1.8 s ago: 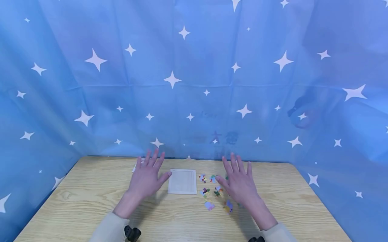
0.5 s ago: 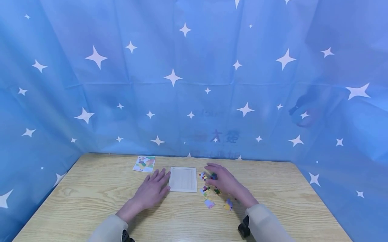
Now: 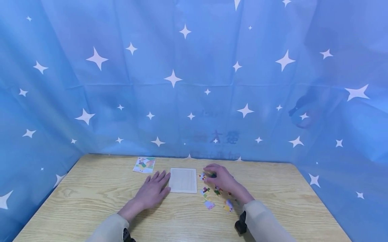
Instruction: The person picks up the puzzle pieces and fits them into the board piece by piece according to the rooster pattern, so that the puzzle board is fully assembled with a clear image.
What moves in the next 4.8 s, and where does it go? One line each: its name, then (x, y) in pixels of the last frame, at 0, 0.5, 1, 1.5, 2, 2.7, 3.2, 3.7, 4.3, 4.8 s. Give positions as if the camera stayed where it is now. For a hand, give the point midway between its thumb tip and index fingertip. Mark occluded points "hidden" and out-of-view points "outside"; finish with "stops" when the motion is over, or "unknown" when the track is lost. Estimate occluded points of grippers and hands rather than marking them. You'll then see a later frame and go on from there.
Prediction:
light multicolored corner puzzle piece: (203, 177) (203, 177) (203, 177) (204, 177) (202, 175) (202, 170) (189, 168) (179, 169) (175, 171) (174, 172)
right hand: (208, 175) (207, 174) (206, 177) (206, 178) (206, 176) (207, 169) (194, 168) (184, 169) (181, 170) (180, 171)

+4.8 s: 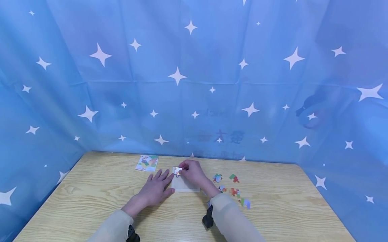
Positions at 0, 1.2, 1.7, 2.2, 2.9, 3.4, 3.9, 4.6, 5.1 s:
right hand: (183, 170) (182, 170) (181, 171) (180, 173) (181, 171) (185, 167) (208, 165) (225, 173) (224, 175)

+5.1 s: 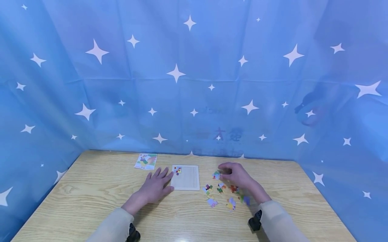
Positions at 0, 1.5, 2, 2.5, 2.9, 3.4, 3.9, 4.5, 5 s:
blue and green puzzle piece: (216, 175) (217, 176) (218, 174) (217, 172) (215, 171) (205, 166) (195, 169) (186, 169) (185, 169)
right hand: (224, 173) (220, 176) (222, 174) (222, 171) (221, 169) (211, 163) (201, 167) (192, 167) (190, 169)

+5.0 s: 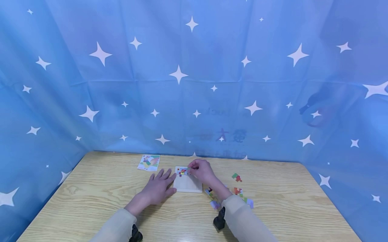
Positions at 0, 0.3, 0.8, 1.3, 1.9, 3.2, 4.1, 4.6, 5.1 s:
right hand: (193, 170) (194, 170) (193, 170) (192, 171) (192, 170) (241, 171) (242, 178) stops

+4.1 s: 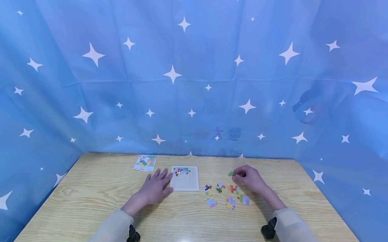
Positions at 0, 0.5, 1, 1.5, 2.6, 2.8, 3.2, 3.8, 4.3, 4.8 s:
green and red puzzle piece: (233, 175) (233, 175) (233, 174) (232, 175) (231, 174) (231, 174) (230, 172) (217, 169) (206, 168) (197, 170)
right hand: (238, 176) (238, 177) (238, 177) (237, 177) (236, 175) (235, 175) (234, 173) (221, 170) (210, 169) (203, 170)

